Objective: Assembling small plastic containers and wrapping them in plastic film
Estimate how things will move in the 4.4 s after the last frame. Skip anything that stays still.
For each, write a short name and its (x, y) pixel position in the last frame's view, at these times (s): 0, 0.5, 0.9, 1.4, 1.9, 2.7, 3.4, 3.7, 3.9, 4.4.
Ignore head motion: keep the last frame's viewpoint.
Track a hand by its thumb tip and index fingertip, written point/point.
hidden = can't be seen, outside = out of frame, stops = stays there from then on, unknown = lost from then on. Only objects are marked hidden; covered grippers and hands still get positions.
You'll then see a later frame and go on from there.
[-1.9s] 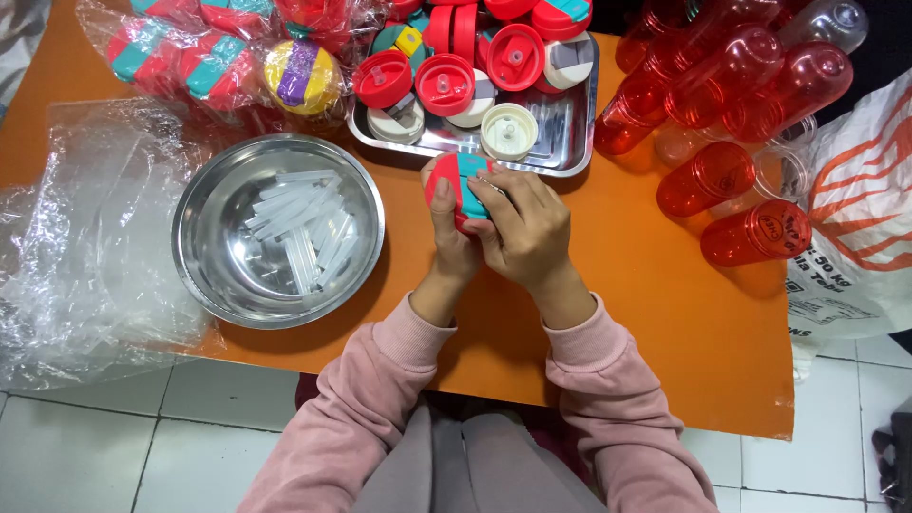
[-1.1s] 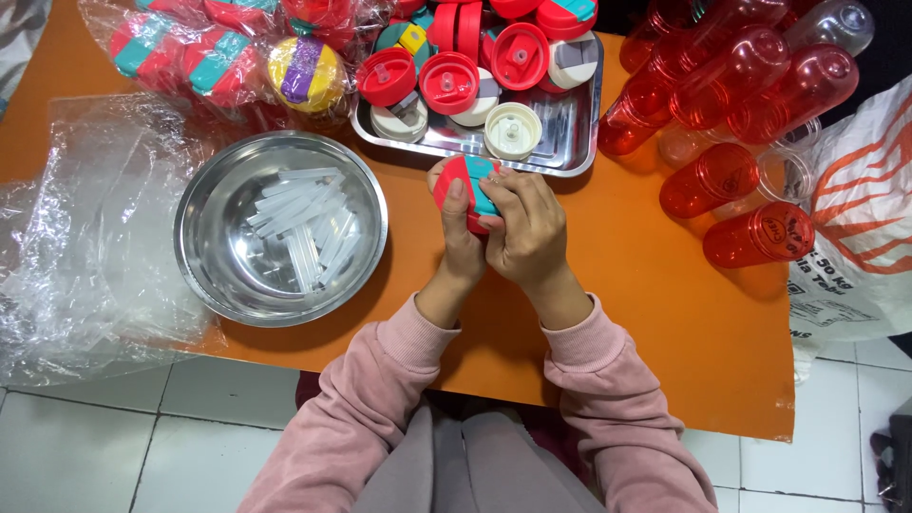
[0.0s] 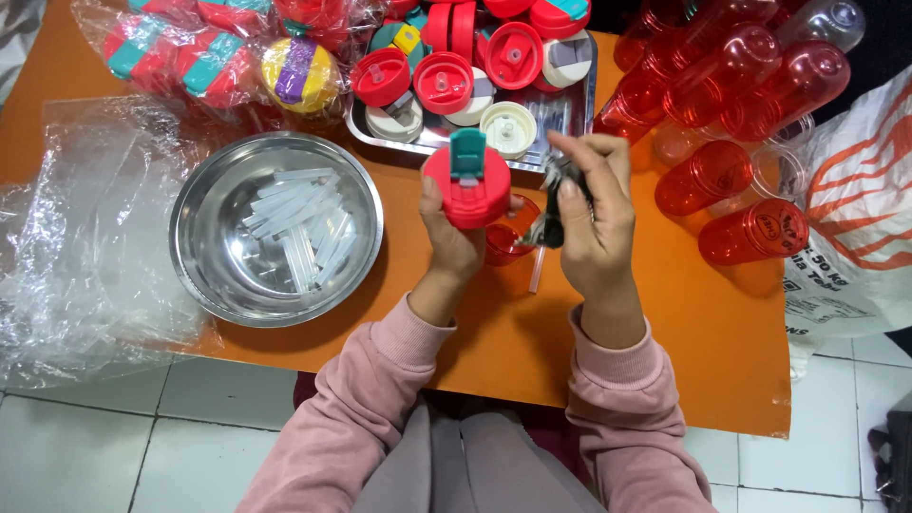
red lid with teal flip cap: (467, 184) (485, 178) (483, 191) (485, 202) (482, 200) (487, 200) (488, 200) (472, 186) (473, 193) (483, 202)
dark green patterned cloth: (556, 202) (543, 209) (546, 219) (553, 232) (555, 215) (554, 219) (557, 216) (559, 214) (546, 219) (553, 220)
left hand: (433, 189)/(460, 161) (485, 229)/(460, 136) (503, 257)/(450, 159) (520, 264)/(442, 173) (515, 256)/(440, 169) (525, 263)/(449, 172) (518, 267)/(450, 172) (480, 247)/(437, 157) (496, 260)/(432, 162) (537, 265)/(446, 179)
right hand: (573, 180)/(555, 136) (488, 210)/(509, 171) (487, 210)/(508, 183) (500, 211)/(510, 197) (503, 202)/(504, 189) (498, 208)/(506, 187) (495, 211)/(503, 200) (513, 209)/(534, 175) (489, 217)/(509, 185) (507, 203)/(509, 193)

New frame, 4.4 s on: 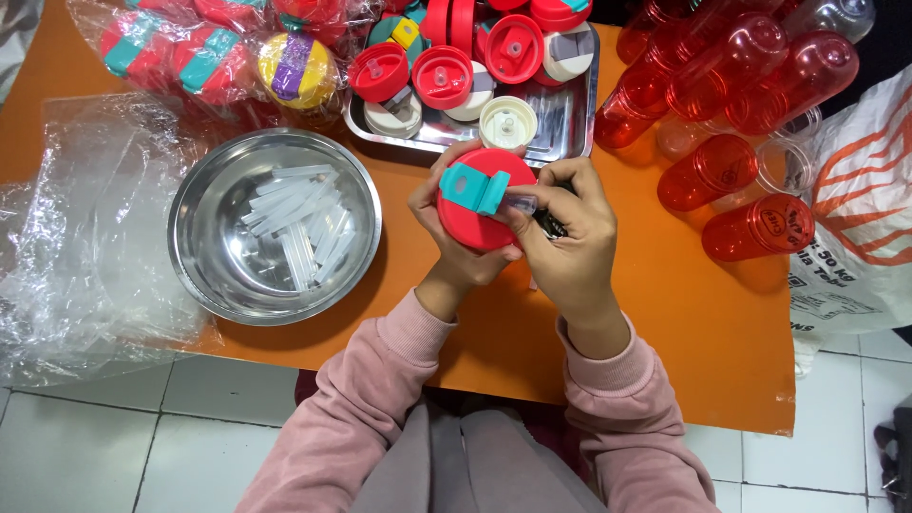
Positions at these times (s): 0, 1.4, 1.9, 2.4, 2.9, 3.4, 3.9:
red lid with teal flip cap: (483, 198) (469, 178) (449, 188) (458, 184) (467, 175) (456, 175) (471, 186)
dark green patterned cloth: (554, 217) (547, 204) (502, 210) (493, 238) (497, 232) (503, 212) (527, 197)
left hand: (538, 263)/(444, 175) (468, 226)/(429, 138) (473, 244)/(405, 153) (439, 220)/(412, 143) (424, 178)/(438, 118) (409, 178)/(447, 122) (452, 193)/(471, 132)
right hand: (508, 199)/(509, 189) (508, 219)/(484, 196) (490, 236)/(472, 209) (497, 240)/(474, 201) (504, 238)/(487, 218) (487, 202)/(478, 188) (531, 217)/(500, 201)

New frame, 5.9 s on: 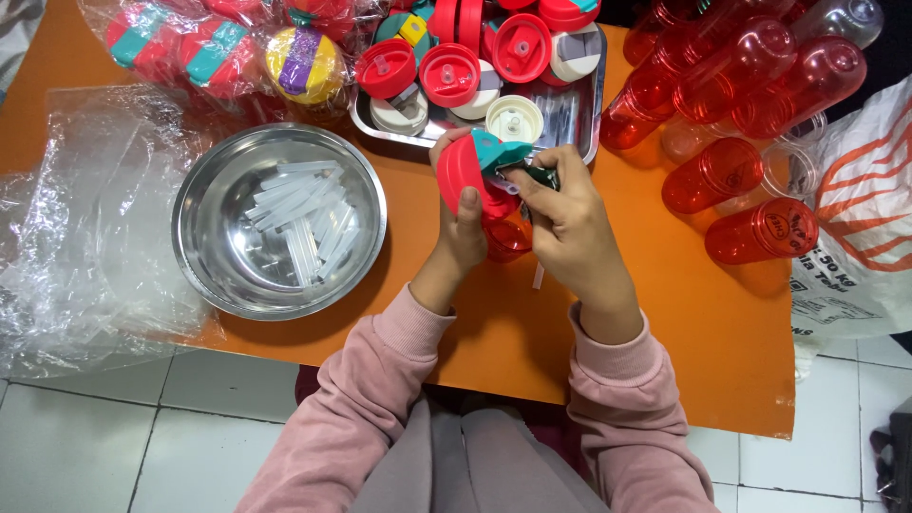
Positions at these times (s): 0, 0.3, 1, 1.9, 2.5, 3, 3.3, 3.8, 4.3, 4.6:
red lid with teal flip cap: (477, 175) (475, 177) (468, 163) (501, 179) (506, 218) (509, 223) (517, 204) (489, 170) (482, 162) (481, 158)
dark green patterned cloth: (534, 178) (529, 186) (554, 221) hidden hidden hidden hidden (536, 242) stops
left hand: (464, 187)/(462, 125) (457, 187)/(464, 125) (437, 163)/(462, 125) (452, 175)/(503, 146) (468, 239)/(492, 189) (464, 229)/(502, 192) (459, 204)/(522, 158) (441, 146)/(476, 131) (432, 137)/(470, 127) (432, 137)/(468, 128)
right hand: (530, 186)/(502, 173) (523, 200)/(494, 184) (547, 207)/(530, 195) (482, 223)/(501, 171) (492, 234)/(507, 189) (495, 231)/(511, 199) (498, 208)/(523, 176) (576, 208)/(574, 206) (526, 268)/(541, 278) (551, 299)/(568, 311)

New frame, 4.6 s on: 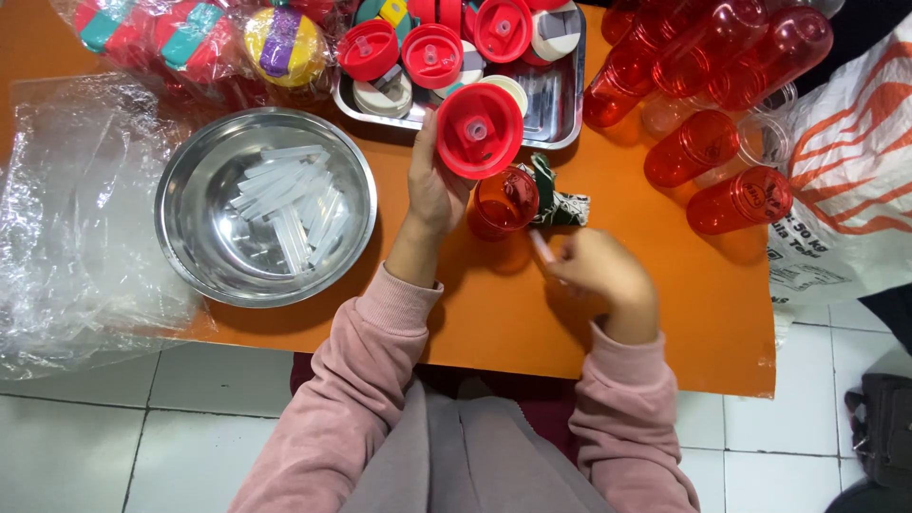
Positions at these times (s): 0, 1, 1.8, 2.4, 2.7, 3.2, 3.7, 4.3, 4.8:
red lid with teal flip cap: (477, 131) (467, 145) (479, 155) (481, 159) (479, 158) (482, 161) (476, 149) (585, 161) (596, 169)
clear plastic straw: (543, 249) (508, 135) (511, 147) (513, 152) (507, 154) (512, 155) (476, 119) (576, 119) (568, 136)
translucent red bottle: (504, 204) (504, 204) (504, 204) (504, 204) (504, 204) (504, 204) (504, 204) (504, 204) (499, 180)
left hand: (428, 110)/(464, 101) (421, 138)/(458, 99) (445, 142)/(483, 102) (454, 151)/(485, 102) (452, 155)/(480, 102) (469, 170)/(483, 105) (427, 111)/(486, 103) (525, 253)/(513, 125) (490, 227)/(498, 143)
right hand: (549, 272)/(566, 284) (526, 155)/(528, 146) (533, 160)/(529, 155) (530, 162)/(533, 164) (529, 163)/(536, 172) (541, 158)/(537, 179) (495, 209)/(558, 89) (552, 220)/(619, 100) (563, 222)/(620, 115)

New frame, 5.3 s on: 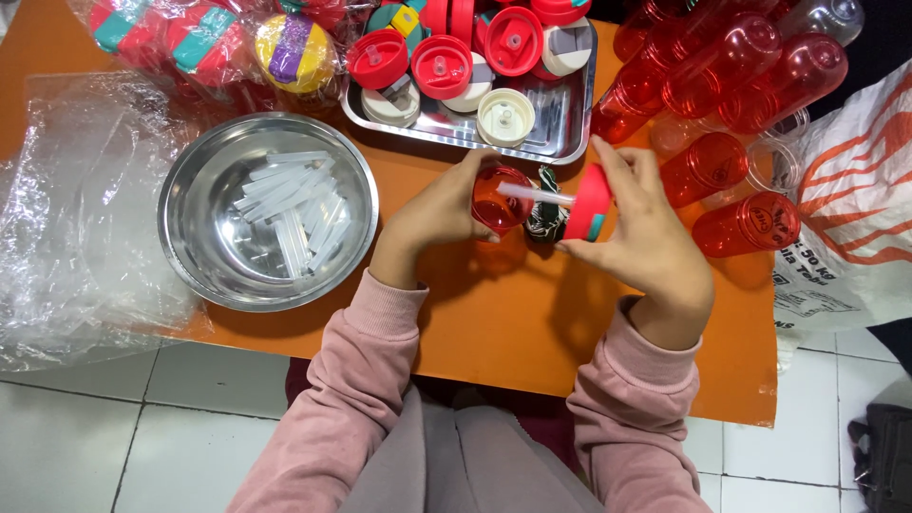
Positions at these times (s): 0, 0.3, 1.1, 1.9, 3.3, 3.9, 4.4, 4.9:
red lid with teal flip cap: (590, 204) (515, 206) (494, 192) (498, 185) (495, 189) (499, 188) (496, 183) (499, 193)
translucent red bottle: (500, 200) (485, 209) (471, 198) (472, 192) hidden (472, 194) stops
left hand: (496, 246)/(500, 154) (501, 260)/(512, 172) (496, 238)/(504, 167) (493, 238)/(506, 175) (502, 242)/(511, 174) (498, 238)/(506, 172) (488, 226)/(502, 170) (497, 242)/(513, 177)
right hand: (566, 251)/(595, 140) (519, 251)/(519, 163) (511, 233)/(479, 170) (501, 225)/(476, 196) (484, 219)/(472, 168) (493, 228)/(481, 184) (463, 217)/(491, 149) (490, 240)/(477, 169)

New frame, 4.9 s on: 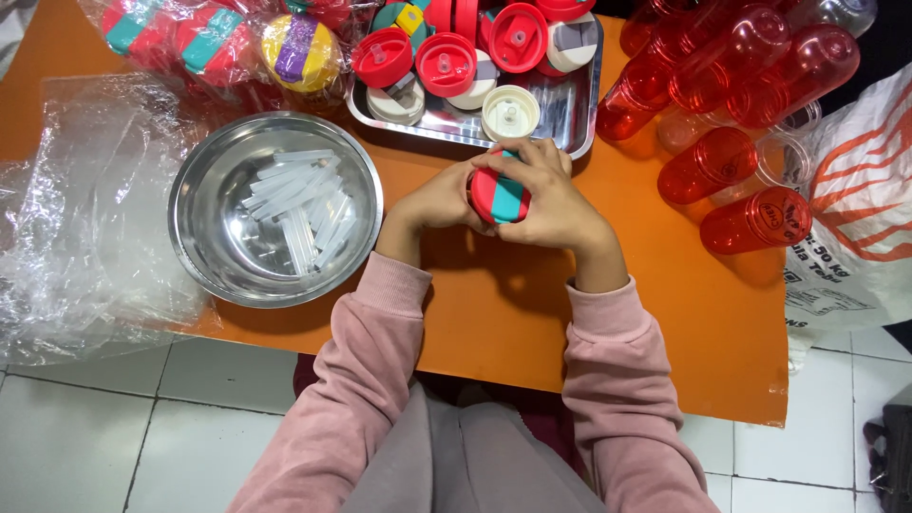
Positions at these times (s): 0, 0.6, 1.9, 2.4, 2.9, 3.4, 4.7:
red lid with teal flip cap: (500, 190) (500, 191) (499, 192) (497, 191) (497, 194) (500, 186) (458, 213)
translucent red bottle: (472, 192) (469, 193) hidden hidden hidden hidden (429, 241)
left hand: (499, 239)/(515, 173) (492, 235)/(506, 173) (495, 241)/(509, 176) (491, 236)/(505, 173) (496, 239)/(511, 174) (484, 257)/(499, 177) (129, 265)/(70, 241)
right hand: (491, 237)/(478, 166) (499, 228)/(481, 163) (499, 233)/(502, 152) (488, 237)/(496, 150) (480, 233)/(492, 146) (480, 220)/(505, 136) (225, 278)/(198, 246)

